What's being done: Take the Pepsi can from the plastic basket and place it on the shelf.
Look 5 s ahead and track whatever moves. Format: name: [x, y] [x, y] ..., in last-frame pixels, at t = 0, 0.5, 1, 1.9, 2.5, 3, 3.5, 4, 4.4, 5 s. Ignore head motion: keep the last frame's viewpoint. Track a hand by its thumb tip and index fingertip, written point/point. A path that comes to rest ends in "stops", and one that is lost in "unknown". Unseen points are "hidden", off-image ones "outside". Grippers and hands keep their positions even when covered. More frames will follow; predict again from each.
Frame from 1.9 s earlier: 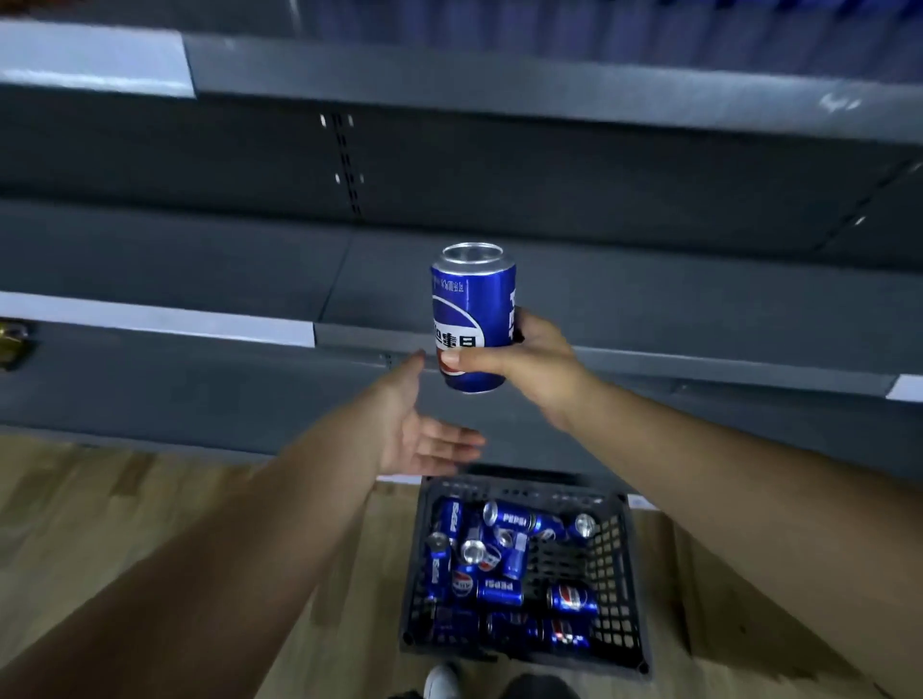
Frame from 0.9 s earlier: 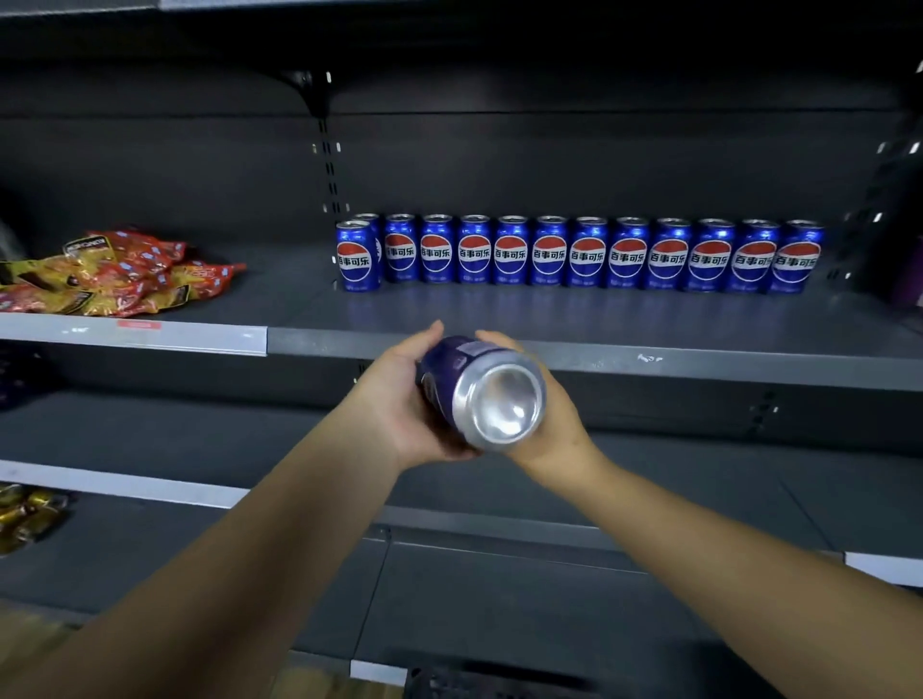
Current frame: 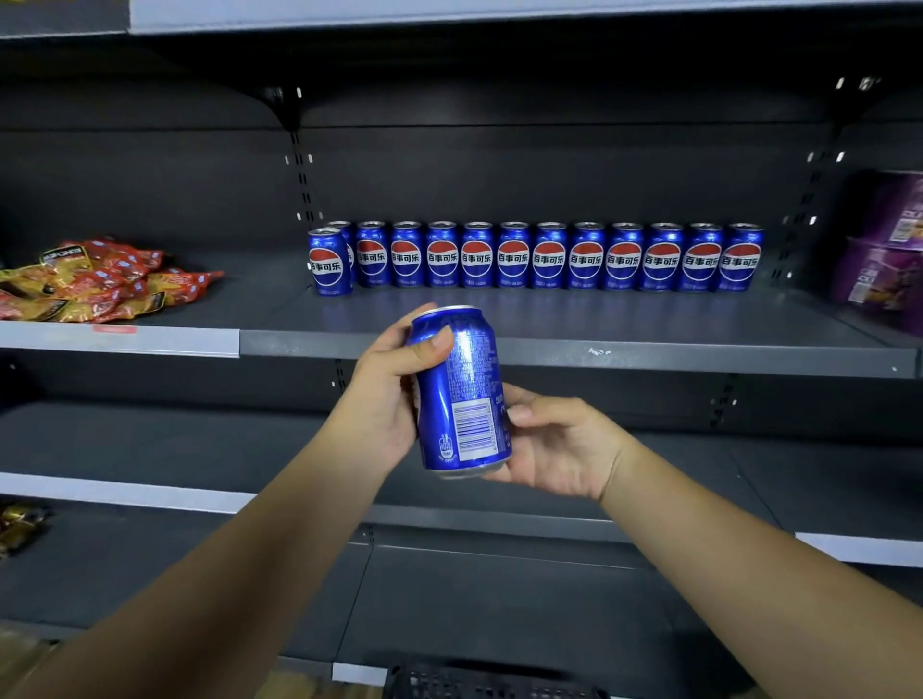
blue Pepsi can: [459, 391] [438, 387] [421, 371] [410, 353] [409, 349] [414, 331] [425, 327] [444, 366] [408, 319] [340, 248]
left hand: [451, 345]/[450, 310] [427, 335]/[438, 330] [439, 309]/[429, 327] [389, 287]/[405, 301] [422, 281]/[413, 296] [399, 266]/[417, 279] [429, 275]/[444, 283] [442, 318]/[465, 323] [410, 272]/[421, 282] [325, 288]/[326, 290]
right hand: [508, 427]/[441, 388] [415, 437]/[424, 387] [392, 418]/[429, 355] [363, 381]/[411, 364] [386, 381]/[415, 359] [397, 396]/[391, 360] [388, 384]/[424, 343] [428, 433]/[435, 370] [390, 373]/[402, 325] [324, 283]/[345, 254]

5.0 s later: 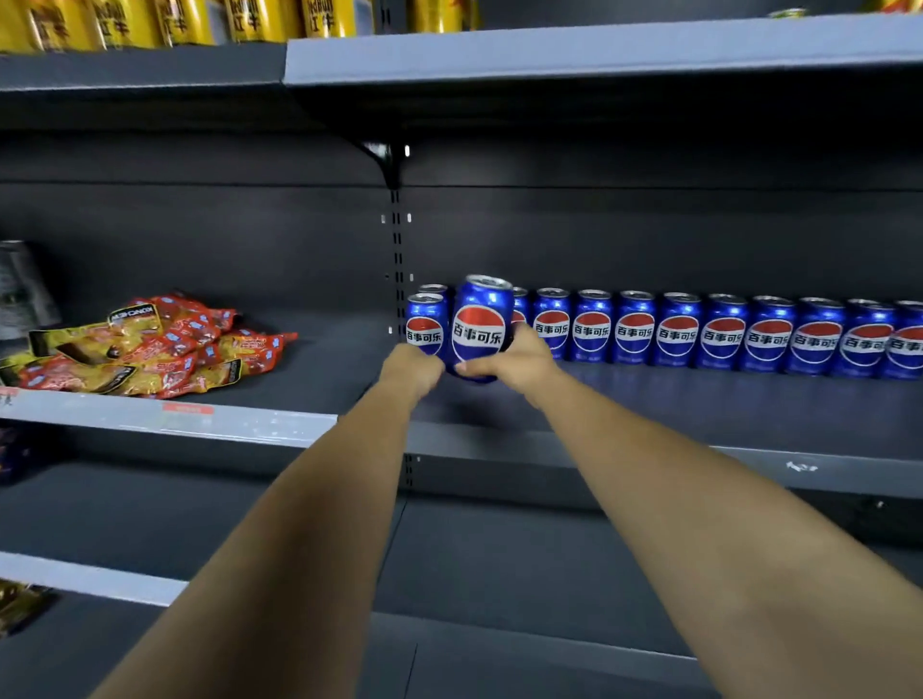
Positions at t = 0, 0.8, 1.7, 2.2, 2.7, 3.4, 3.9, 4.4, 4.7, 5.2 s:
blue Pepsi can: [480, 327] [469, 348] [470, 334] [468, 333] [468, 333] [468, 333] [468, 333] hidden hidden hidden
left hand: [441, 368]/[440, 369] [430, 373]/[431, 374] [421, 366]/[432, 369] [436, 371]/[440, 376] [488, 404]/[482, 392] [594, 600]/[570, 555] outside/[545, 683] outside outside outside
right hand: [455, 369]/[479, 333] [454, 385]/[488, 356] [461, 370]/[493, 345] [470, 372]/[506, 346] [524, 413]/[532, 375] [639, 603]/[629, 548] outside/[632, 649] outside outside outside

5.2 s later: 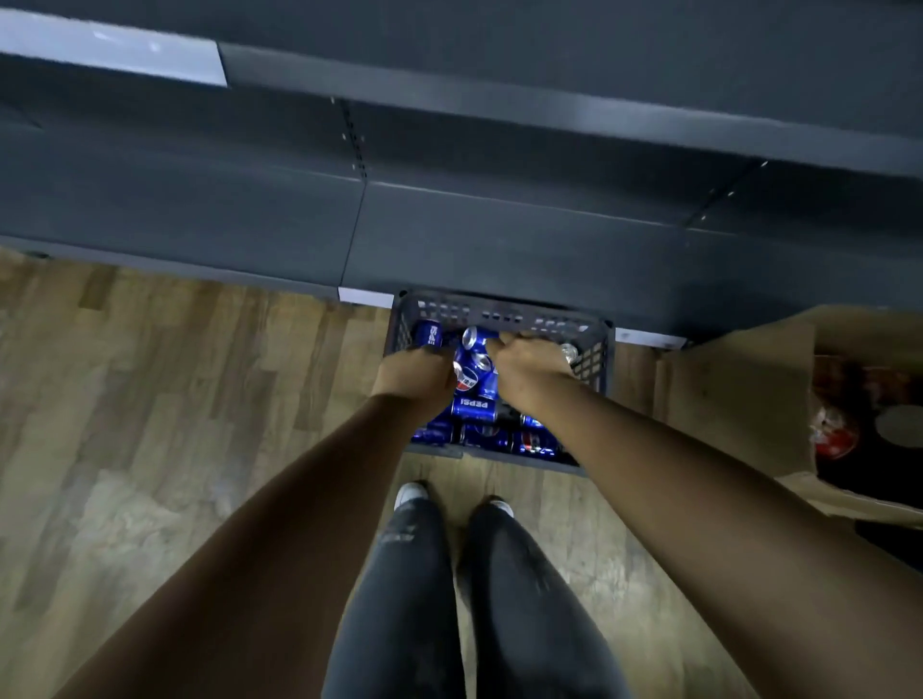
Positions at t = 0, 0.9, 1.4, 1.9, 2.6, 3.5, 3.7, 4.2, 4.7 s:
left hand: [446, 357]/[442, 357] [468, 337]/[469, 337] [484, 367]/[487, 362] stops
right hand: [515, 363]/[496, 341] [500, 367]/[502, 360] [495, 364]/[508, 366] [488, 365]/[497, 369] [489, 362]/[495, 367] [483, 358]/[495, 367] [490, 363]/[499, 369] [489, 363]/[501, 367] [491, 368]/[499, 374]

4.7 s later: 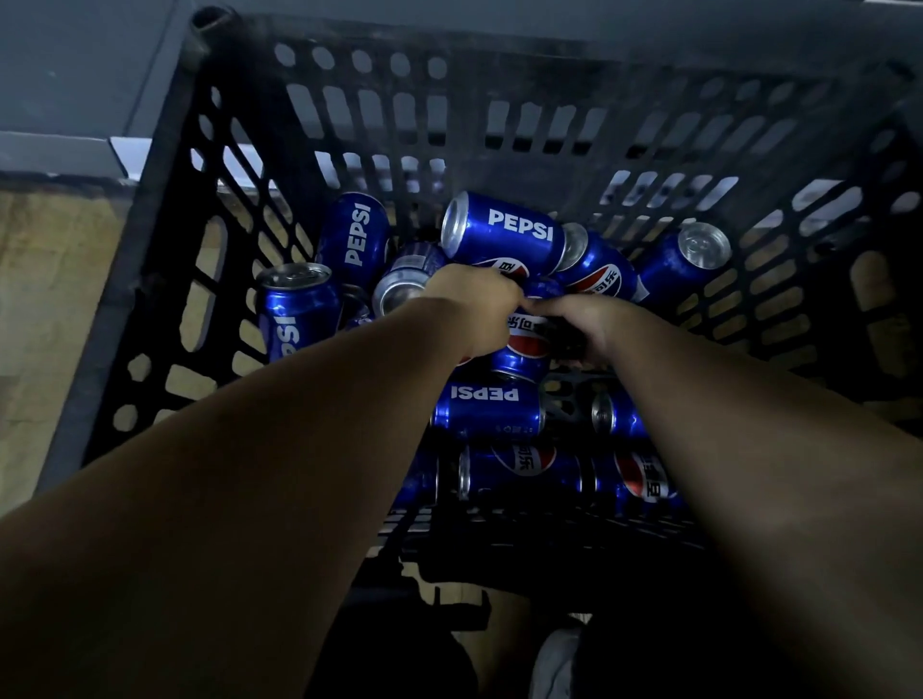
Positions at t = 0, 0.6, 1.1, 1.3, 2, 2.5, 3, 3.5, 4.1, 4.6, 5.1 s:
blue Pepsi can: [528, 334] [521, 337] [525, 336] [530, 332] [613, 314] hidden hidden hidden hidden hidden hidden
left hand: [502, 301]/[510, 291] [502, 306]/[506, 292] [509, 308]/[519, 296] [508, 309]/[508, 302] [506, 353]/[535, 364] unknown
right hand: [514, 304]/[532, 321] [505, 280]/[517, 309] [505, 286]/[540, 305] [509, 283]/[548, 303] [576, 290]/[614, 286] unknown

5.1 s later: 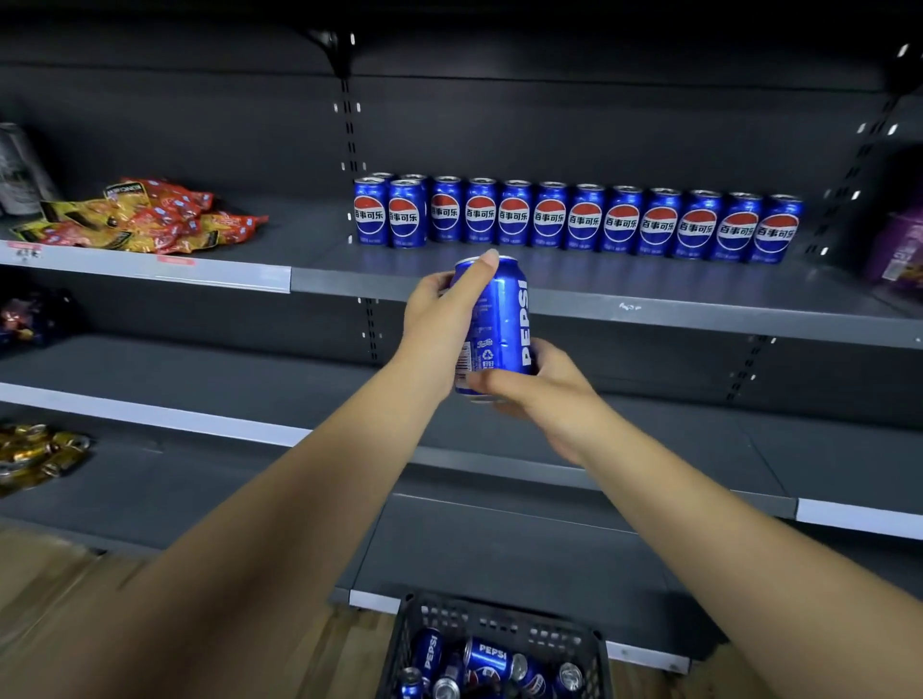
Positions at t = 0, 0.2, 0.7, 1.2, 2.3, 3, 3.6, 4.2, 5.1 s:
blue Pepsi can: [493, 327] [488, 303] [436, 288] [418, 297] [469, 301] [465, 280] [421, 230] [435, 228] [448, 219]
left hand: [496, 256]/[479, 277] [523, 234]/[484, 249] [463, 206]/[446, 230] [443, 220]/[433, 225] [485, 203]/[482, 230] [390, 279]/[400, 285] [355, 239]/[362, 238] [395, 237]/[397, 238] [398, 247]/[410, 250]
right hand: [458, 385]/[473, 352] [450, 365]/[486, 327] [436, 367]/[403, 326] [402, 381]/[396, 317] [441, 382]/[438, 322] [439, 330]/[455, 288] [393, 263]/[425, 237] [412, 259]/[444, 242] [444, 246]/[467, 247]

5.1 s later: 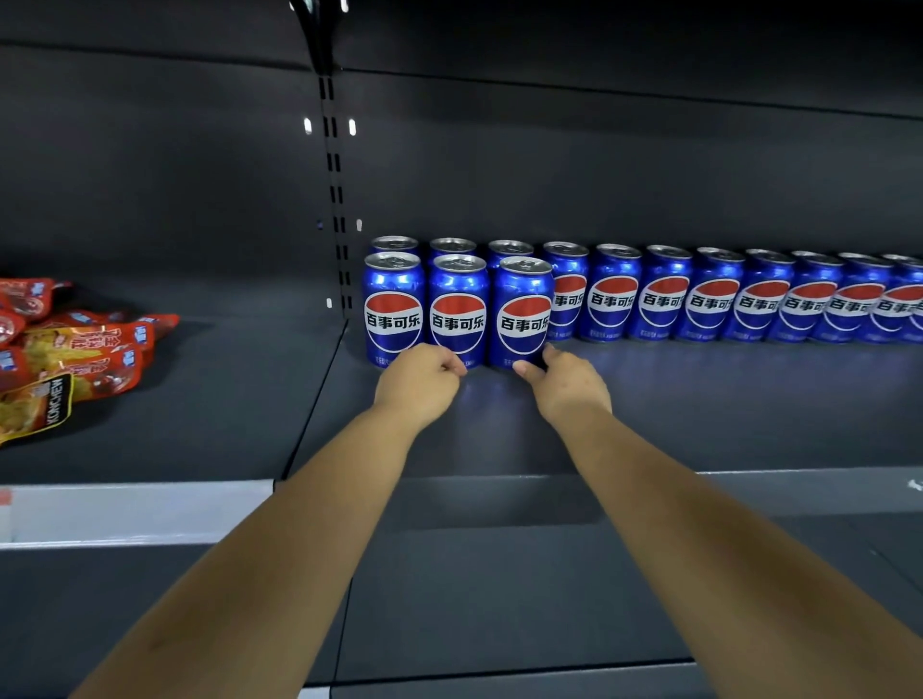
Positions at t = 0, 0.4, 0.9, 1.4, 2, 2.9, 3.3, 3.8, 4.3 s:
left hand: [446, 368]/[464, 369] [448, 365]/[465, 366] [435, 371]/[447, 377] [590, 479]/[583, 468] outside outside outside outside outside
right hand: [520, 358]/[543, 350] [519, 356]/[550, 340] [535, 381]/[551, 354] [753, 501]/[755, 494] outside outside outside outside outside

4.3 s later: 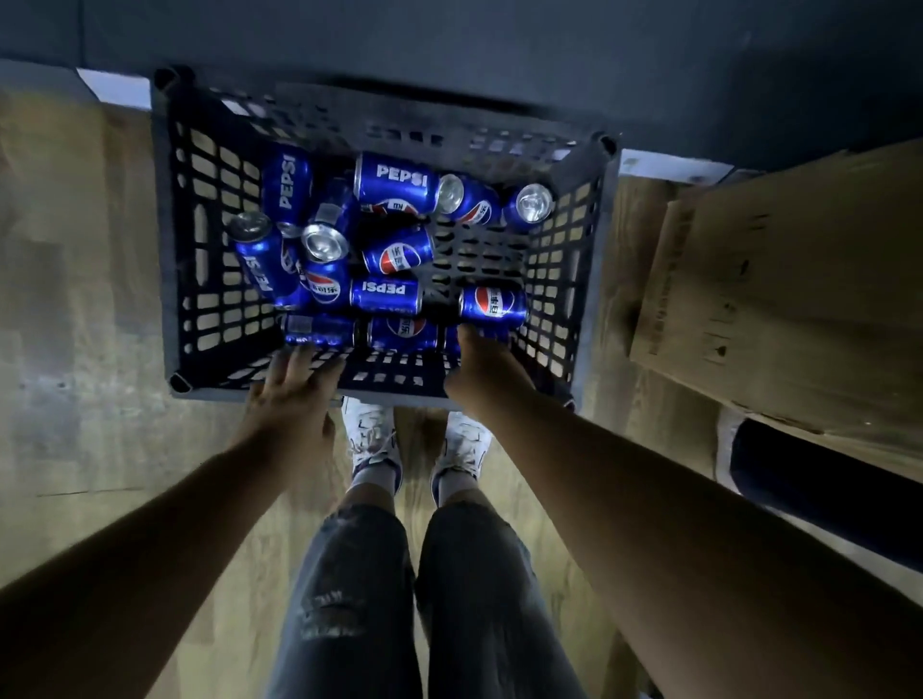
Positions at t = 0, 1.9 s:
left hand: [325, 411]/[337, 339] [376, 331]/[377, 333]

